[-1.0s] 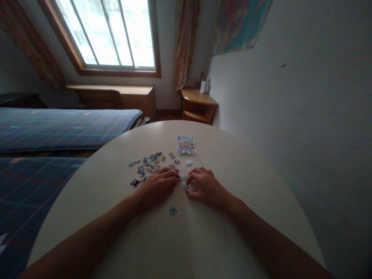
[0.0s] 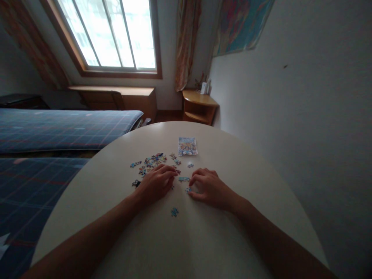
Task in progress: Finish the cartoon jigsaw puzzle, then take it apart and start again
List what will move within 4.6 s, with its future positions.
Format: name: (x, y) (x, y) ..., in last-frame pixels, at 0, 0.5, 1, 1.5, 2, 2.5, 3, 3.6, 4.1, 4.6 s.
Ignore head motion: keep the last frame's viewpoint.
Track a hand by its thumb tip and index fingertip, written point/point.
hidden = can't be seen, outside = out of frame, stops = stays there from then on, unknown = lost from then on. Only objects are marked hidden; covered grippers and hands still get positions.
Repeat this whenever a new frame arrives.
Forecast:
left hand: (173, 177)/(179, 177) (166, 173)/(170, 168) (174, 181)/(184, 170) (174, 175)/(180, 168) (170, 172)/(174, 169) (158, 165)/(162, 157) (141, 160)/(146, 155) (143, 157)/(147, 157) (137, 156)/(139, 156) (134, 159)/(134, 160)
right hand: (190, 194)/(190, 186) (197, 176)/(192, 168) (192, 175)/(188, 167) (190, 177)/(185, 168) stops

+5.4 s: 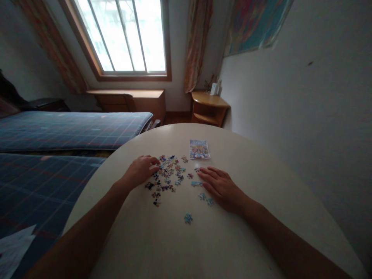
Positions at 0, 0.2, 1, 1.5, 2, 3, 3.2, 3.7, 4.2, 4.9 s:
left hand: (158, 167)/(159, 166) (158, 167)/(159, 168) (143, 170)/(143, 170) (160, 164)/(159, 165) (161, 167)/(162, 166) (163, 165)/(164, 166) (161, 165)/(164, 165) (163, 167)/(164, 168) stops
right hand: (203, 183)/(197, 174) (203, 183)/(197, 174) (204, 184)/(197, 174) (204, 183)/(197, 174) (204, 184)/(197, 174) (204, 181)/(197, 172) (192, 174)/(186, 167) (170, 156)/(171, 154) (172, 153)/(172, 154) (169, 159)/(170, 157)

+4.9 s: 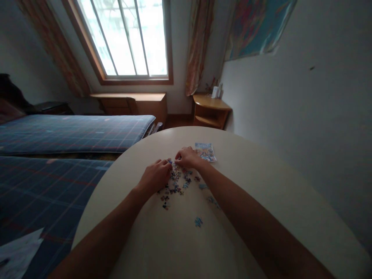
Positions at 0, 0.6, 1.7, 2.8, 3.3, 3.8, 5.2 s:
blue and yellow jigsaw piece: (176, 161) (187, 164) (212, 225) stops
left hand: (169, 170)/(171, 171) (171, 169)/(174, 169) (208, 195)/(208, 194) (196, 189)/(200, 191) (202, 186)/(202, 187) (205, 188)/(204, 189) (203, 189)/(205, 188)
right hand: (176, 162)/(176, 160) (188, 166)/(187, 165) (215, 194)/(212, 182) (209, 190)/(204, 187) (208, 193)/(204, 187) (211, 190)/(204, 186) (211, 193)/(209, 187)

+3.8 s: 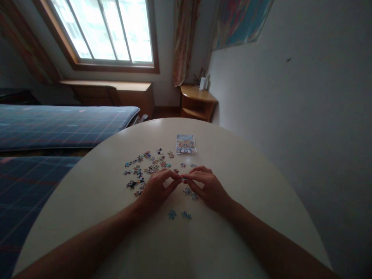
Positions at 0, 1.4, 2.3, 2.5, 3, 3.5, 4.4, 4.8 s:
right hand: (186, 181)/(180, 178) (187, 184)/(186, 178) (186, 184)/(186, 180) (186, 184)/(186, 179) (189, 181)/(188, 177) (196, 178)/(187, 173) (191, 181)/(189, 178) (196, 181)/(194, 176)

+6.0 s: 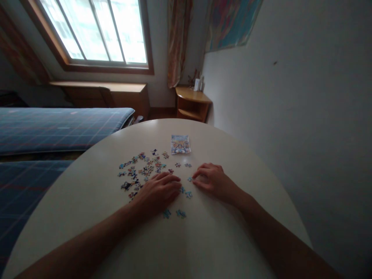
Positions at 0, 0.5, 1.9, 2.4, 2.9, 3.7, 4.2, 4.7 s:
pale blue patterned jigsaw piece: (189, 195) (189, 194) hidden hidden (182, 180) stops
left hand: (178, 191)/(183, 188) (176, 191)/(180, 193) (175, 186)/(181, 185) (171, 185)/(178, 184) (173, 185)/(178, 186) (173, 187)/(178, 187) (174, 186)/(178, 187) (174, 195)/(186, 182)
right hand: (194, 183)/(193, 180) (190, 197)/(188, 192) (186, 182)/(180, 179) (183, 190)/(178, 186) (183, 177)/(183, 178) (186, 182)/(183, 178) (189, 181)/(185, 174) (193, 181)/(191, 179)

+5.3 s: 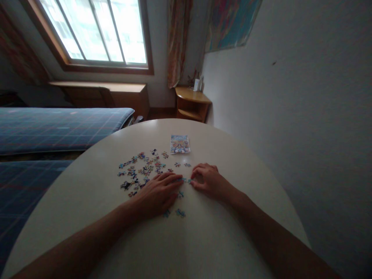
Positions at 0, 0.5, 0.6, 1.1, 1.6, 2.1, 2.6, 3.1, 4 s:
left hand: (174, 193)/(185, 183) (174, 194)/(186, 183) (174, 194)/(186, 183) (174, 195)/(186, 183) (172, 184)/(177, 179) (171, 182)/(177, 179) (171, 181)/(177, 178) (171, 183)/(177, 178) (174, 190)/(183, 188)
right hand: (192, 182)/(192, 180) (190, 181)/(189, 177) (190, 182)/(188, 177) (190, 182)/(186, 179) (189, 182)/(186, 179) (189, 184)/(186, 181) (185, 186)/(183, 182) (185, 185)/(182, 182) (196, 179)/(194, 179)

